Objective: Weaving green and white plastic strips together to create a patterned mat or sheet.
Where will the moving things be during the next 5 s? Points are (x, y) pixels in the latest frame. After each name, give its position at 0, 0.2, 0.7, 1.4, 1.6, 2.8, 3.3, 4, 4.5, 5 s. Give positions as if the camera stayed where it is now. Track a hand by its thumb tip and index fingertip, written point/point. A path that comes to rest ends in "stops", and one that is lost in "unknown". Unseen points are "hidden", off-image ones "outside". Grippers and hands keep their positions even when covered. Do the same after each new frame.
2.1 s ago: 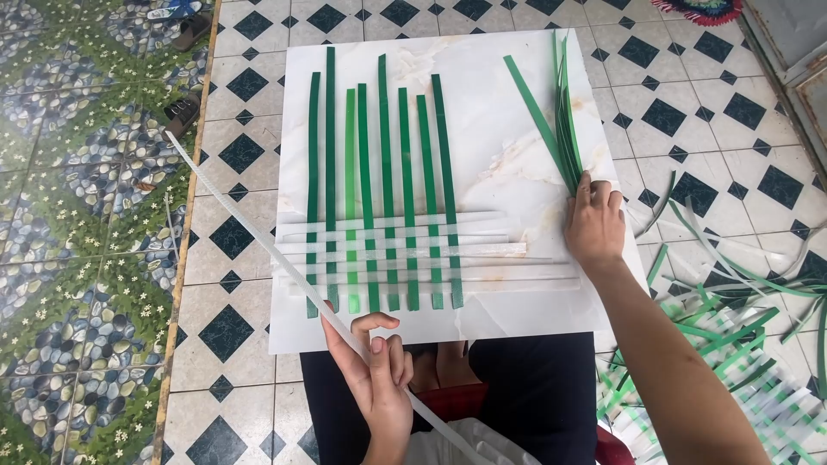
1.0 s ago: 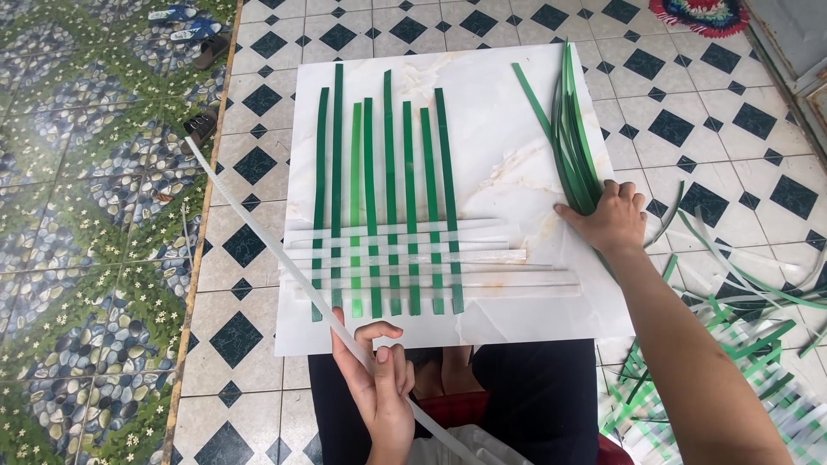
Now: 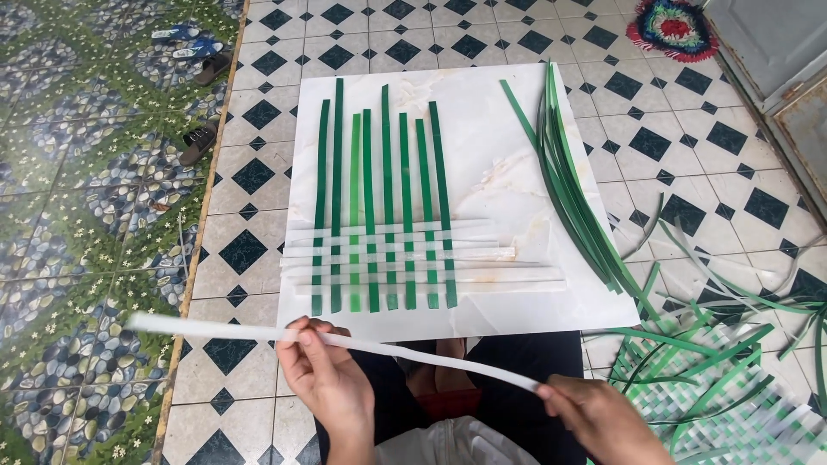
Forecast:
long translucent white plastic strip: (381, 349) (412, 340) (470, 335) (477, 251) (447, 195) (436, 198) (523, 290) (518, 341) (592, 192) (577, 179)
left hand: (305, 335)/(304, 325) (279, 327)/(266, 313) (278, 318)/(261, 313) (279, 256)/(265, 253) (276, 207)/(274, 206) (279, 206)/(277, 212) (254, 305)/(259, 306) (364, 311)/(367, 307) (432, 218)/(407, 205) (435, 221)/(408, 200)
right hand: (541, 396)/(554, 418) (594, 377)/(629, 401) (686, 350)/(684, 350) (695, 243)/(686, 247) (614, 172)/(616, 177) (591, 183)/(596, 186) unknown

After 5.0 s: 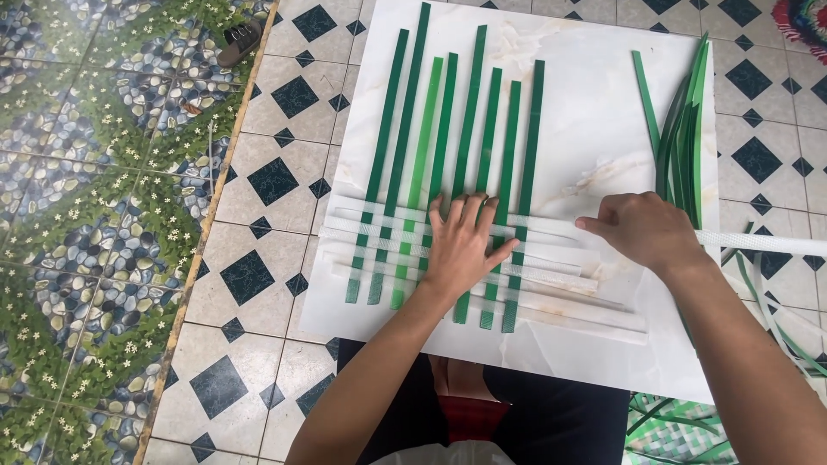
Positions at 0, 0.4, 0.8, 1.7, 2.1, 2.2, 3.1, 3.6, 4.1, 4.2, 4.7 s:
long translucent white plastic strip: (737, 242) (727, 242) (714, 237) (715, 238) (702, 247) (697, 248) (692, 254) (685, 255) (680, 253) (679, 253) (666, 263)
left hand: (520, 239)/(491, 202) (512, 235)/(490, 199) (494, 227)/(491, 197) (484, 203)/(489, 203) (483, 201)/(487, 201) (482, 202)/(487, 201) (482, 208)/(487, 204) (478, 206)/(491, 198) (474, 208)/(483, 205) stops
right hand: (578, 219)/(607, 239) (571, 219)/(596, 236) (560, 217)/(585, 228) (557, 217)/(584, 224) (513, 218)/(542, 220) (506, 219)/(536, 222) (528, 224)/(536, 219) (531, 219)/(534, 216) stops

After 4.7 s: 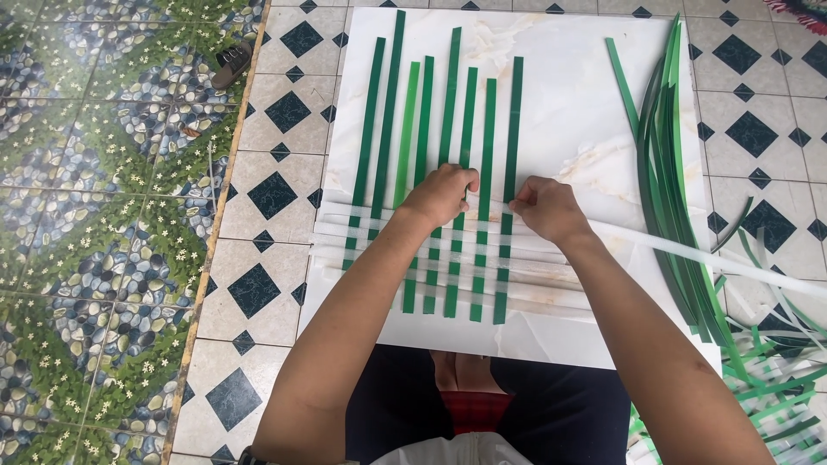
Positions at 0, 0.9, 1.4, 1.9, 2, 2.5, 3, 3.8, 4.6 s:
long translucent white plastic strip: (649, 240) (660, 238) (662, 228) (655, 229) (654, 230) (647, 226) (641, 212) (645, 215) (630, 235)
left hand: (463, 207)/(470, 197) (472, 197)/(468, 194) (470, 191)/(467, 177) (426, 183)/(435, 168) (427, 183)/(432, 171) (434, 181)/(431, 177) (435, 177)/(429, 177) (444, 179)/(430, 185) (413, 178)/(426, 177)
right hand: (517, 206)/(517, 206) (476, 229)/(504, 209) (476, 230)/(498, 207) (478, 229)/(498, 209) (477, 230)/(496, 208) (480, 230)/(460, 205) (483, 234)/(454, 207) (482, 235)/(458, 204) (481, 228)/(469, 199)

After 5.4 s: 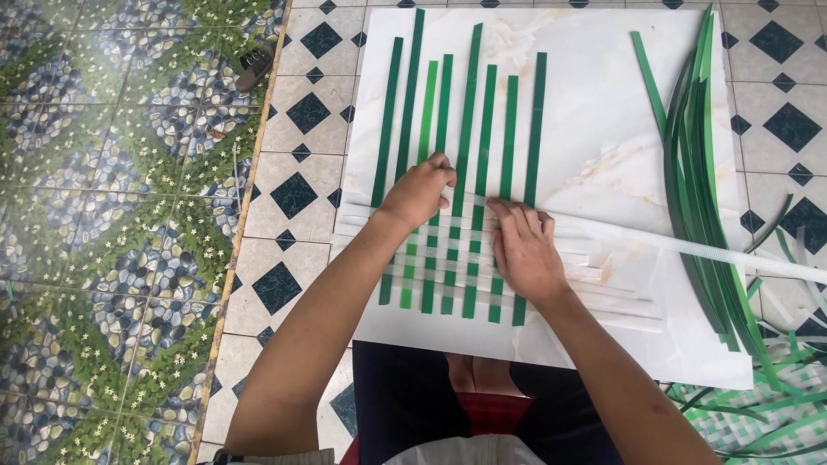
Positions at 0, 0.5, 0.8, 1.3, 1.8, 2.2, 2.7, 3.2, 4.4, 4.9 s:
long translucent white plastic strip: (643, 238) (645, 238) (648, 244) (647, 234) (647, 223) (641, 224) (635, 220) (633, 219) (628, 219) (620, 217)
left hand: (444, 202)/(451, 188) (443, 191)/(445, 191) (439, 189)/(445, 185) (452, 178)/(445, 180) (450, 178)/(446, 186) (440, 168)/(434, 166) (428, 172)/(434, 168) (426, 181)/(407, 168) (441, 195)/(409, 171) (400, 185)/(407, 180)

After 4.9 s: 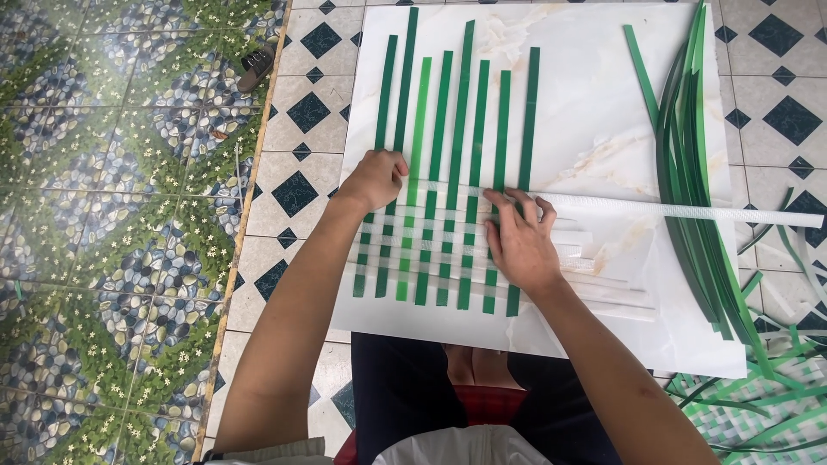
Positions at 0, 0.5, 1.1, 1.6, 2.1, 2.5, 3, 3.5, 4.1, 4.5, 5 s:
long translucent white plastic strip: (612, 207) (606, 201) (600, 203) (594, 204) (591, 208) (590, 206) (577, 202) (569, 205) (548, 192) (547, 193) (542, 195)
left hand: (396, 178)/(403, 174) (404, 194)/(404, 184) (403, 180)/(401, 182) (400, 179)/(398, 182) (372, 152)/(374, 152) (394, 178)/(366, 181) (389, 183)/(366, 179) (393, 186)/(367, 182) (384, 185)/(361, 177) (383, 187)/(369, 178) (354, 270)/(366, 186)

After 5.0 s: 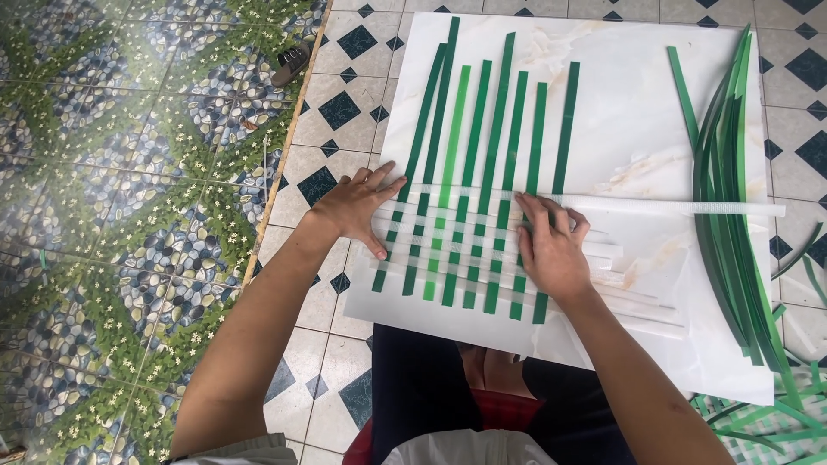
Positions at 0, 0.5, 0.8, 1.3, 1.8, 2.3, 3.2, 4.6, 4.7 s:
long translucent white plastic strip: (581, 203) (587, 202) (580, 210) (574, 210) (568, 208) (568, 213) (563, 216) (561, 228) (560, 227)
left hand: (387, 261)/(404, 181) (400, 267)/(410, 183) (407, 258)/(412, 179) (467, 247)/(449, 194) (466, 245)/(443, 186) (464, 244)/(437, 185) (463, 243)/(425, 184) (460, 239)/(438, 198) (460, 239)/(439, 199)
right hand: (523, 228)/(522, 196) (524, 228)/(521, 196) (524, 230)/(522, 200) (523, 229)/(530, 198) (514, 228)/(541, 201) stops

